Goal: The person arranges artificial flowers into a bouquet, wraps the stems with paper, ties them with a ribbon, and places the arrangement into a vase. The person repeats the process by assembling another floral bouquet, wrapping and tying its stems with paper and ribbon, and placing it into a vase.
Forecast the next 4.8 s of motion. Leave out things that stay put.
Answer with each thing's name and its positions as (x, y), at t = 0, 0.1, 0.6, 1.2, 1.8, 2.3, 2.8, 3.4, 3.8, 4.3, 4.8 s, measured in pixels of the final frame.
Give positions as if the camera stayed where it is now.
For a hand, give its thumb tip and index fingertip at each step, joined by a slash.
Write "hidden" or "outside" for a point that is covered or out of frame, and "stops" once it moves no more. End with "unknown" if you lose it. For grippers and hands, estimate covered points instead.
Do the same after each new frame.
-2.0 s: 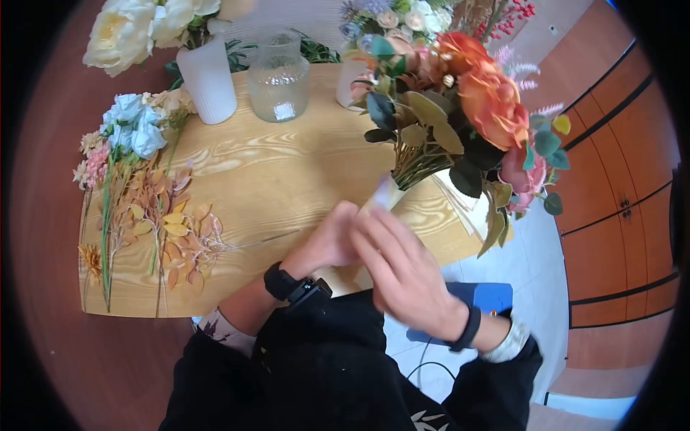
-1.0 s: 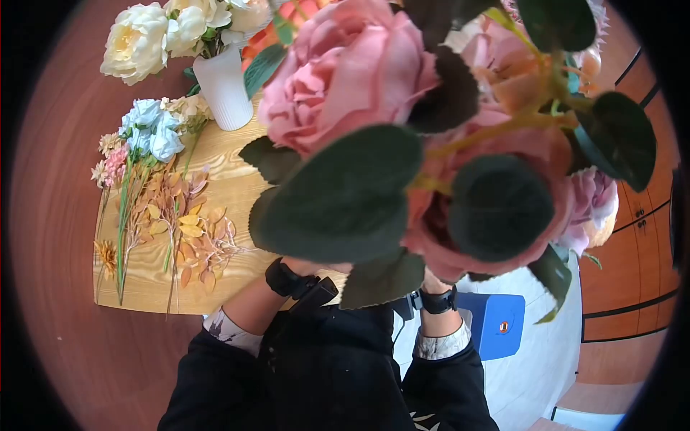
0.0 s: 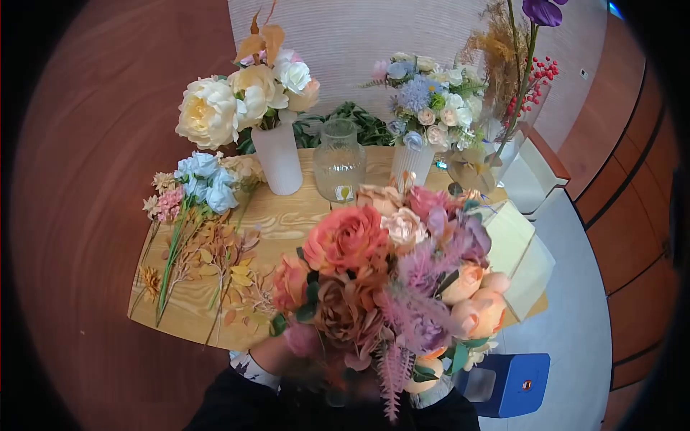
pink, purple and orange flower bouquet: (388, 286) (387, 292) (380, 277) (362, 194) (386, 202) (407, 245) (397, 253) (401, 227) (416, 206) (404, 199) (404, 211)
cream wrapping paper: hidden hidden hidden (374, 314) (386, 302) hidden hidden hidden hidden hidden hidden
left hand: (394, 296)/(396, 280) (406, 294)/(407, 278) (392, 283)/(395, 269) (402, 249)/(384, 281) (401, 268)/(383, 280) (409, 275)/(401, 283) (403, 300)/(405, 303) (439, 223)/(442, 226) (459, 211)/(458, 204) (458, 207)/(456, 201) (428, 208)/(428, 208)
right hand: (383, 333)/(387, 311) (391, 347)/(395, 326) (370, 319)/(371, 297) (385, 297)/(359, 299) (392, 297)/(376, 305) (374, 309)/(384, 282) (386, 302)/(400, 276) (407, 290)/(417, 274) (444, 286)/(439, 284) (422, 288)/(416, 285) (427, 301)/(423, 300)

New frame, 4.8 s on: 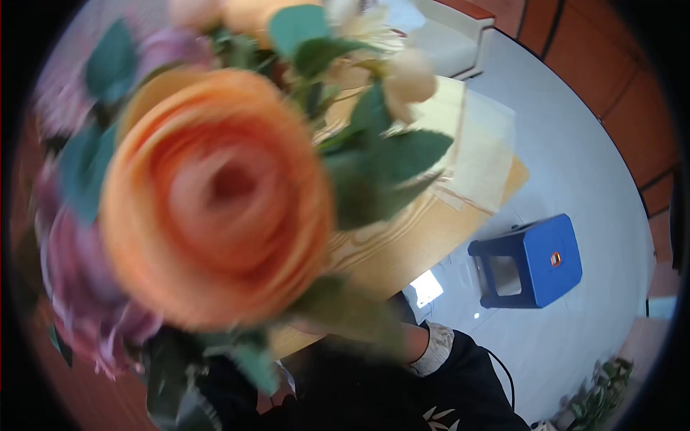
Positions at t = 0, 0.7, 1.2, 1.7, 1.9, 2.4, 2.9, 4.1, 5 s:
pink, purple and orange flower bouquet: (226, 194) (239, 252) (242, 174) (223, 190) (217, 209) (194, 258) (164, 243) (196, 239) (201, 207)
cream wrapping paper: hidden hidden (290, 332) (267, 312) (265, 325) (246, 321) (229, 316) hidden hidden
thin blue ribbon: hidden hidden (198, 284) hidden hidden hidden (236, 287) hidden hidden
left hand: (289, 149)/(294, 147) (207, 269)/(198, 247) (239, 270)/(234, 244) (245, 294)/(249, 265) (244, 306)/(247, 278) (230, 314)/(232, 285) (222, 306)/(227, 284) (157, 360)/(140, 321) (210, 344)/(207, 339)
right hand: (277, 298)/(272, 298) (270, 319)/(268, 308) (263, 303)/(263, 298) (256, 326)/(266, 318) (249, 335)/(247, 324) (240, 348)/(221, 306) (224, 321)/(215, 303) (249, 310)/(240, 309) (252, 300)/(247, 279)

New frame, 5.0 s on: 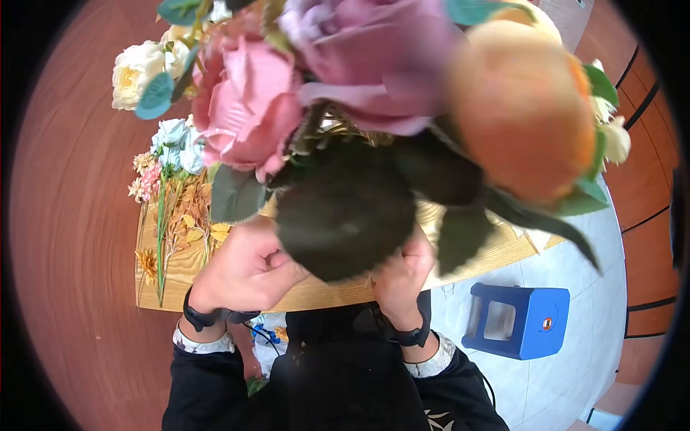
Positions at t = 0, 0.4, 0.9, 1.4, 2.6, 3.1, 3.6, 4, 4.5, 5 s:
pink, purple and orange flower bouquet: (377, 119) (394, 105) (414, 119) (411, 96) (346, 158) (314, 187) (368, 140) (387, 117) (342, 184) (300, 181)
thin blue ribbon: hidden (407, 223) (322, 252) (382, 215) hidden hidden hidden (358, 236) hidden hidden
left hand: (311, 262)/(313, 254) (380, 247)/(384, 230) (343, 239)/(354, 220) (346, 257)/(353, 252) (244, 254)/(261, 242) (332, 230)/(341, 217) (312, 214)/(326, 206) (317, 221)/(316, 222) (304, 243)/(299, 224) (362, 203)/(373, 189)
right hand: (384, 231)/(377, 209) (387, 228)/(387, 206) (396, 222)/(390, 204) (403, 218)/(386, 202) (380, 250)/(351, 256) (352, 262)/(325, 261) (367, 251)/(360, 240) (396, 230)/(375, 236) (374, 245)/(390, 214) (357, 257)/(376, 221)

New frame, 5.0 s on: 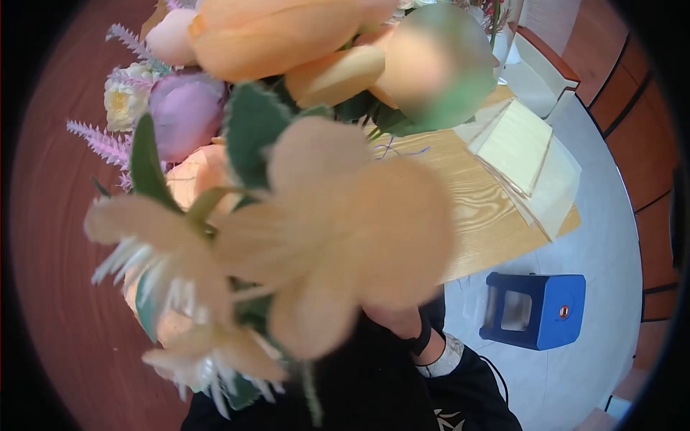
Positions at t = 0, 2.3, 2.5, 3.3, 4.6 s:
pink, purple and orange flower bouquet: (291, 183) hidden (375, 146) (353, 133) (366, 130)
cream wrapping paper: hidden hidden hidden (369, 265) (385, 239)
left hand: (352, 200)/(365, 186) (416, 307)/(421, 302) (303, 251)/(315, 239) (367, 237)/(371, 205) (352, 237)/(364, 245)

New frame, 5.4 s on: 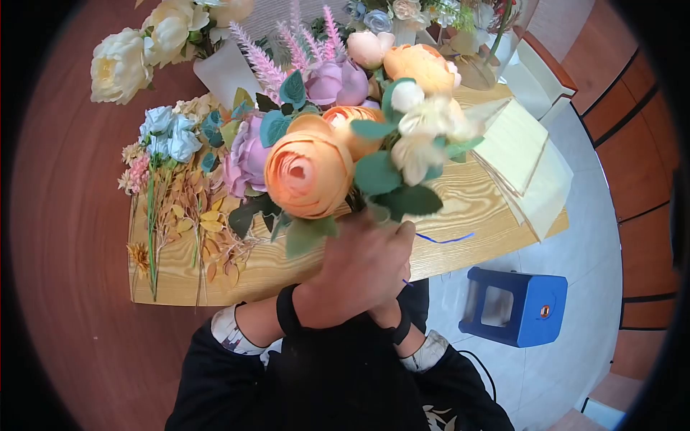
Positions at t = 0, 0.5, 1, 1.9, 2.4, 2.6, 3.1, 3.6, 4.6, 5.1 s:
pink, purple and orange flower bouquet: (345, 145) (403, 115) (355, 121) (384, 131) (390, 137) (386, 137) (397, 164) (402, 159) (395, 199) (397, 194)
cream wrapping paper: (386, 228) (389, 229) (365, 238) (378, 233) (380, 239) (374, 241) (358, 269) (375, 273) (365, 297) (364, 291)
thin blue ribbon: (429, 239) (394, 236) (366, 245) (376, 231) (379, 232) (373, 233) (360, 261) (377, 263) (367, 293) (366, 285)
left hand: (396, 251)/(397, 241) (332, 230)/(348, 229) (376, 231)/(388, 225) (359, 217)/(366, 218) (364, 228)/(367, 227) (354, 225)/(360, 227) (334, 250)/(339, 251) (345, 250)/(342, 249) (344, 277)/(351, 276) (337, 260)/(338, 266)
right hand: (372, 238)/(380, 241) (395, 227)/(394, 234) (386, 231)/(370, 241) (392, 227)/(378, 235) (395, 233)/(375, 231) (388, 234)/(368, 225) (375, 261)/(372, 262) (413, 245)/(400, 256) (398, 266)/(390, 284) (407, 265)/(394, 285)

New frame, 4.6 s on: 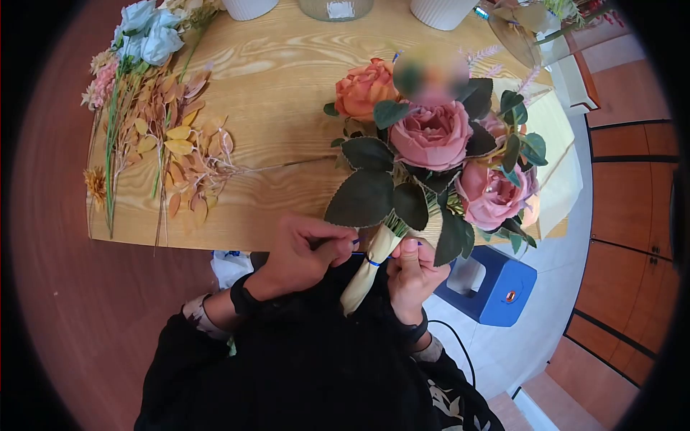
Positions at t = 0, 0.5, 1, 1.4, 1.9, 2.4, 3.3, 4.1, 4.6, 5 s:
pink, purple and orange flower bouquet: (431, 156) (438, 152) (434, 155) (424, 161) (440, 166) (448, 164) (446, 132) (447, 124) (446, 130) (445, 133)
cream wrapping paper: (370, 267) (371, 261) (374, 262) (372, 268) (367, 270) (368, 287) (366, 256) (365, 254) (368, 251) (375, 255)
thin blue ribbon: (373, 262) (375, 254) (378, 256) (376, 263) (372, 265) (379, 276) (379, 234) (382, 227) (376, 239) (388, 240)
left hand: (349, 240)/(358, 238) (345, 217)/(344, 224) (360, 203)/(367, 197) (365, 233)/(369, 225) (362, 262)/(366, 259) (373, 271)/(379, 265) (379, 230)/(379, 225) (371, 243)/(378, 236) (369, 237)/(377, 234) (363, 243)/(376, 241)
right hand: (414, 236)/(398, 253) (426, 239)/(404, 257) (415, 246)/(391, 265) (415, 244)/(398, 260) (412, 250)/(404, 263) (380, 291)/(385, 283) (390, 239)/(392, 228) (389, 230)/(389, 223) (390, 234)/(389, 231) (400, 239)/(398, 236)

